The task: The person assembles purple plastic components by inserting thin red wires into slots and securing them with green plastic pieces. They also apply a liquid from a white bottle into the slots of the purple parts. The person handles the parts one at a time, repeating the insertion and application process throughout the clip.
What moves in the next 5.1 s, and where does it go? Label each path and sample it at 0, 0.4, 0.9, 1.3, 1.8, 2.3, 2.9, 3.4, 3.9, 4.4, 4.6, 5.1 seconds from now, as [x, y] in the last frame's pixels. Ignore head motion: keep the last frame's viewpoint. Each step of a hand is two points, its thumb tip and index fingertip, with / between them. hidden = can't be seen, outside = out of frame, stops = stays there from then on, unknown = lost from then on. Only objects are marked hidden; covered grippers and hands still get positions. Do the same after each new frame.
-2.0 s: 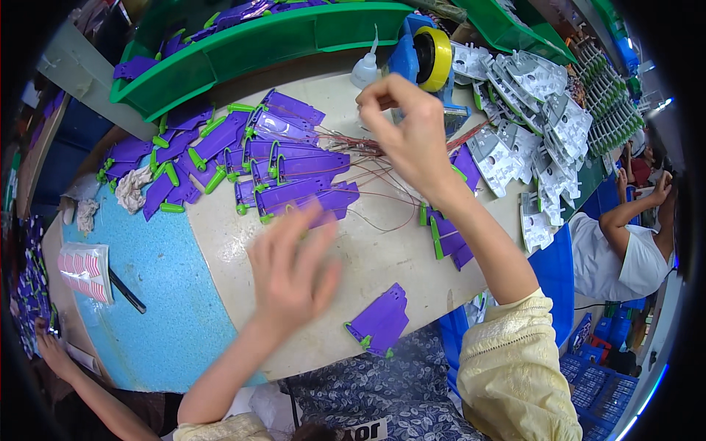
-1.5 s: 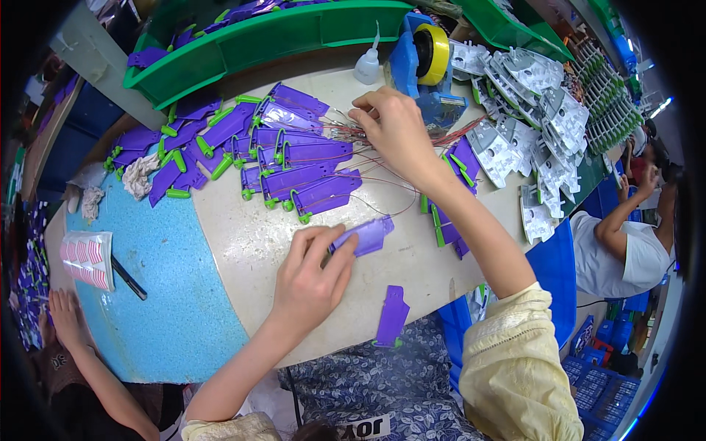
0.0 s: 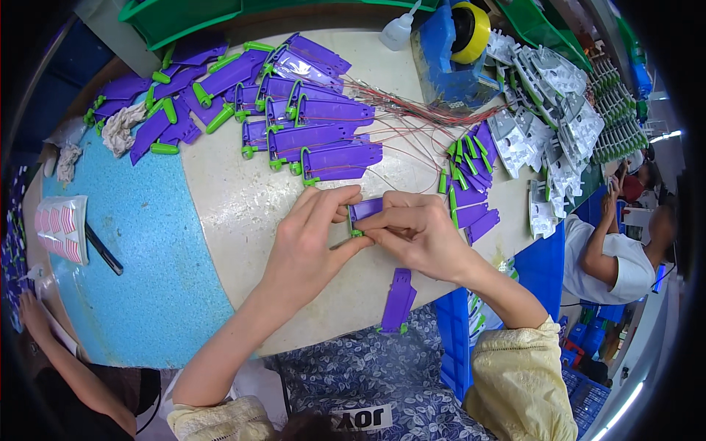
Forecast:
purple wing with green tip: [370, 213] [367, 201] [372, 195] [372, 191] [370, 194] [358, 207] [368, 190] [341, 184] stops
purple wing with green tip: [397, 301] [397, 301] [397, 301] [397, 301] [397, 301] [397, 301] [397, 301] [381, 236] [358, 230] [374, 211] stops
left hand: [363, 241]/[355, 192] [363, 241]/[351, 221] [363, 241]/[350, 223] [364, 241]/[357, 212] [361, 238]/[365, 206] [364, 236]/[351, 172] [380, 267]/[373, 235] [374, 269]/[381, 245] [358, 255]/[354, 193] [369, 253]/[356, 232] [367, 257]/[354, 244] [369, 253]/[383, 199]
right hand: [375, 233]/[370, 230] [386, 204]/[386, 202] [487, 79]/[490, 84] [469, 103]/[470, 120] [381, 220]/[371, 205] [376, 200]/[375, 199] [430, 121]/[432, 117] [444, 58]/[454, 53] [365, 236]/[365, 233] [381, 220]/[387, 218] [392, 205]/[400, 203] [482, 74]/[481, 95]

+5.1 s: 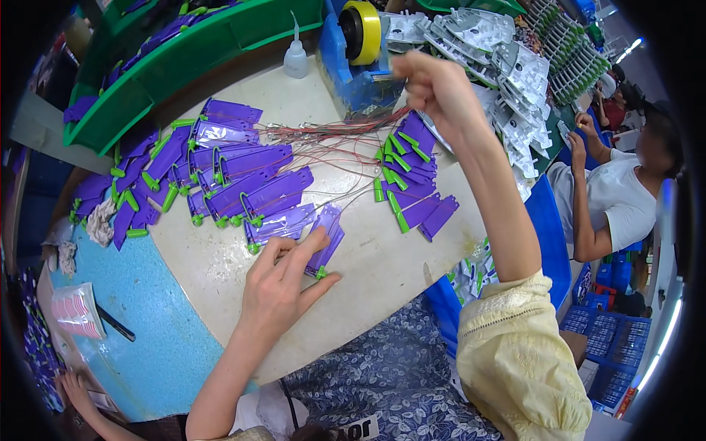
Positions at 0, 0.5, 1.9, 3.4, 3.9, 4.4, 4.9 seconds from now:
white glue bottle: [296, 60] [296, 60] [296, 60] [309, 151] [310, 146] [335, 150] [311, 164]
purple wing with green tip: [323, 239] [321, 240] [300, 237] hidden hidden hidden hidden
purple wing with green tip: hidden hidden hidden [243, 168] [243, 168] [239, 164] [235, 123]
purple wing with green tip: hidden hidden hidden [256, 198] [256, 198] [256, 198] [234, 178]
left hand: [331, 277]/[320, 228] [331, 275]/[315, 218] [274, 165]/[237, 111] [239, 196]/[218, 163] [238, 195]/[217, 159] [240, 204]/[229, 168] [237, 208]/[222, 178]
right hand: [384, 69]/[393, 90] [338, 259]/[328, 260] [295, 90]/[320, 51] [292, 158]/[301, 153] [294, 153]/[302, 148] [323, 156]/[330, 156] [295, 172]/[304, 163]

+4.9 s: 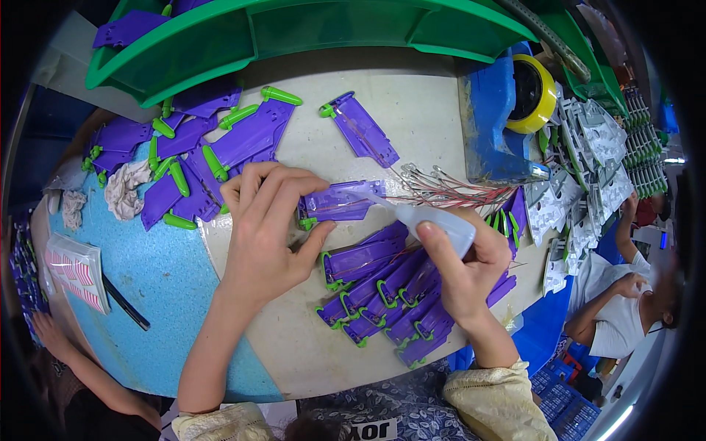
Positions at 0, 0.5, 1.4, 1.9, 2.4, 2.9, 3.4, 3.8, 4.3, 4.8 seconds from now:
white glue bottle: [439, 227] [469, 235] [434, 221] [451, 247] [440, 256] [434, 252] [483, 265] [445, 271] [436, 263] [476, 274]
purple wing with green tip: [341, 202] [342, 159] stops
purple wing with green tip: [364, 254] [364, 252] [346, 223] [344, 221] [335, 174] [335, 174] [335, 174] hidden hidden hidden
purple wing with green tip: hidden hidden [368, 255] [368, 255] [343, 218] [337, 189] [337, 189] hidden hidden hidden
purple wing with green tip: hidden hidden hidden hidden [368, 254] [345, 232] [340, 202] stops
purple wing with green tip: hidden hidden hidden hidden hidden [343, 289] [348, 284] [332, 252] [341, 236] [339, 232]
left hand: [322, 226]/[321, 191] [328, 262]/[328, 238] [317, 250]/[318, 232] [317, 244]/[316, 223] [324, 249]/[314, 227] [321, 254]/[312, 236] [329, 322]/[330, 280] [312, 263]/[321, 227] [321, 259]/[319, 230] [349, 302]/[335, 281]
right hand: [418, 227]/[426, 216] [455, 232]/[451, 229] [411, 219]/[418, 211] [428, 247]/[435, 236] [423, 257]/[432, 244] [416, 254]/[424, 242] [476, 259]/[466, 252] [431, 271]/[433, 260] [418, 263]/[428, 248] [458, 272]/[460, 264]

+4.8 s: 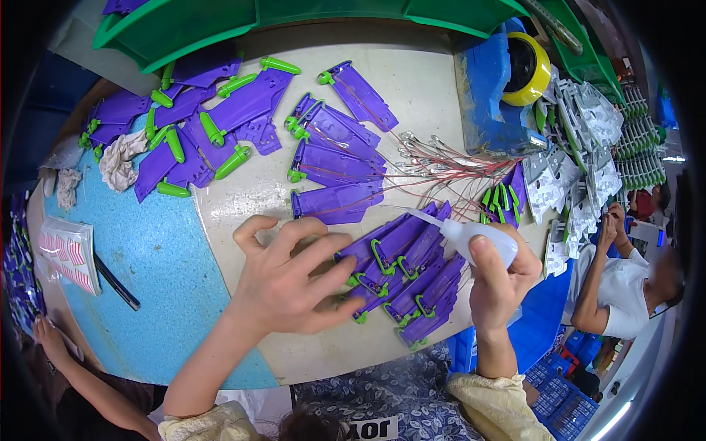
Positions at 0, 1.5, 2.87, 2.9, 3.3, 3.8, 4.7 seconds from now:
white glue bottle: [481, 241] [460, 251] [483, 274] [479, 277] [459, 275] [505, 279] [494, 286]
purple wing with green tip: hidden [361, 223] [341, 181] stops
purple wing with green tip: hidden [367, 249] [354, 219] [351, 200] stops
purple wing with green tip: hidden [367, 290] [352, 258] [358, 253] [360, 251] [295, 248] [295, 248]
purple wing with green tip: hidden hidden [419, 242] [419, 242] [419, 242] [424, 237] [326, 224]
left hand: [347, 276]/[333, 252] [332, 247]/[320, 233] [347, 290]/[343, 272] [345, 279]/[340, 259] [341, 265]/[337, 237] [378, 288]/[381, 260] [375, 319]/[366, 301]
right hand: [462, 241]/[463, 234] [434, 253]/[445, 240] [466, 275]/[467, 263] [461, 277]/[463, 264] [432, 276]/[443, 264] [505, 275]/[492, 269] [480, 287]/[478, 276]

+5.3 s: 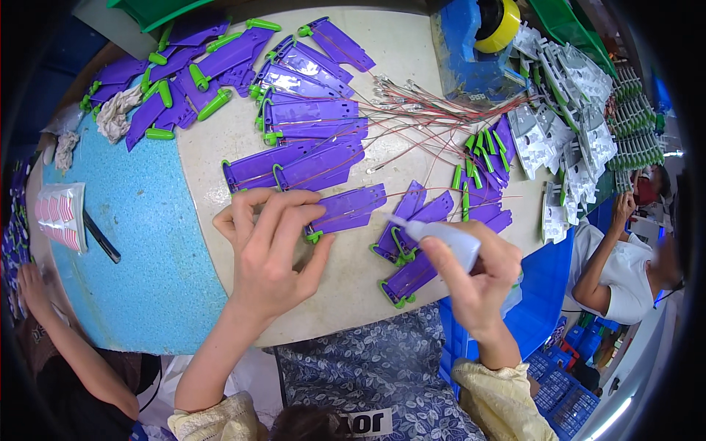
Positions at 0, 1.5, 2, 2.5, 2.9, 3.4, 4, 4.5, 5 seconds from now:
white glue bottle: [445, 241] [437, 261] [488, 277] [440, 283] [464, 285] [493, 290] [444, 317] [426, 325] [426, 293]
purple wing with green tip: hidden [410, 278] [411, 268] [365, 268] [368, 262] [355, 250] stops
purple wing with green tip: hidden hidden hidden [418, 265] [418, 265] [422, 259] [368, 285] [363, 290] [363, 290]
purple wing with green tip: [345, 209] [315, 190] stops
purple wing with green tip: hidden [360, 241] [369, 214] stops
left hand: [332, 242]/[313, 229] [338, 262]/[330, 251] [377, 307]/[366, 296] [343, 282]/[342, 270] [345, 280]/[344, 263] [398, 317]/[400, 294] [351, 301]/[345, 292] [278, 301]/[270, 290] [274, 294]/[270, 283]
right hand: [429, 244]/[440, 231] [416, 263]/[429, 246] [467, 278]/[472, 268] [415, 288]/[430, 271] [435, 289]/[452, 271] [480, 291]/[480, 278] [426, 317]/[440, 304] [400, 331]/[412, 312] [394, 298]/[410, 279]

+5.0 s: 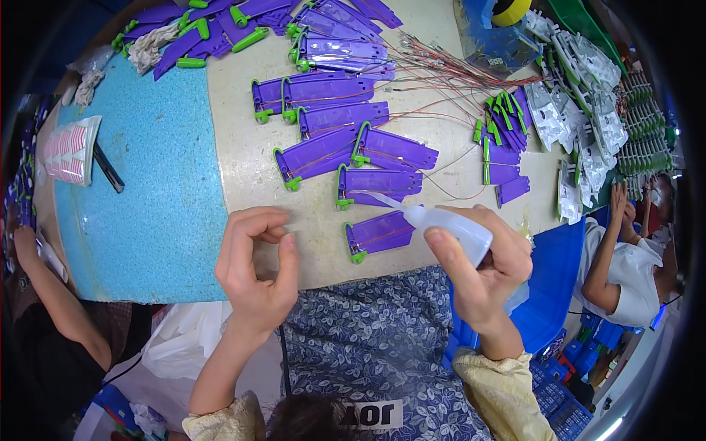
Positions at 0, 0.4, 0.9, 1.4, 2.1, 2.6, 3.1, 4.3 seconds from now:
white glue bottle: [453, 232] [466, 200] [435, 208] [397, 205] [409, 158] [384, 123] [380, 107] [408, 93]
left hand: [283, 235]/[281, 218] [277, 221]/[268, 202] [260, 185]/[277, 152] [262, 195]/[282, 153] [266, 192]/[283, 155] [260, 194]/[276, 157] [224, 139]/[237, 99] [246, 116]/[268, 95]
right hand: [419, 235]/[436, 216] [432, 200]/[447, 182] [395, 215]/[419, 188] [355, 215]/[380, 187] [369, 165]/[394, 140] [338, 136]/[364, 103] [341, 119]/[361, 92] [377, 98]/[397, 80]

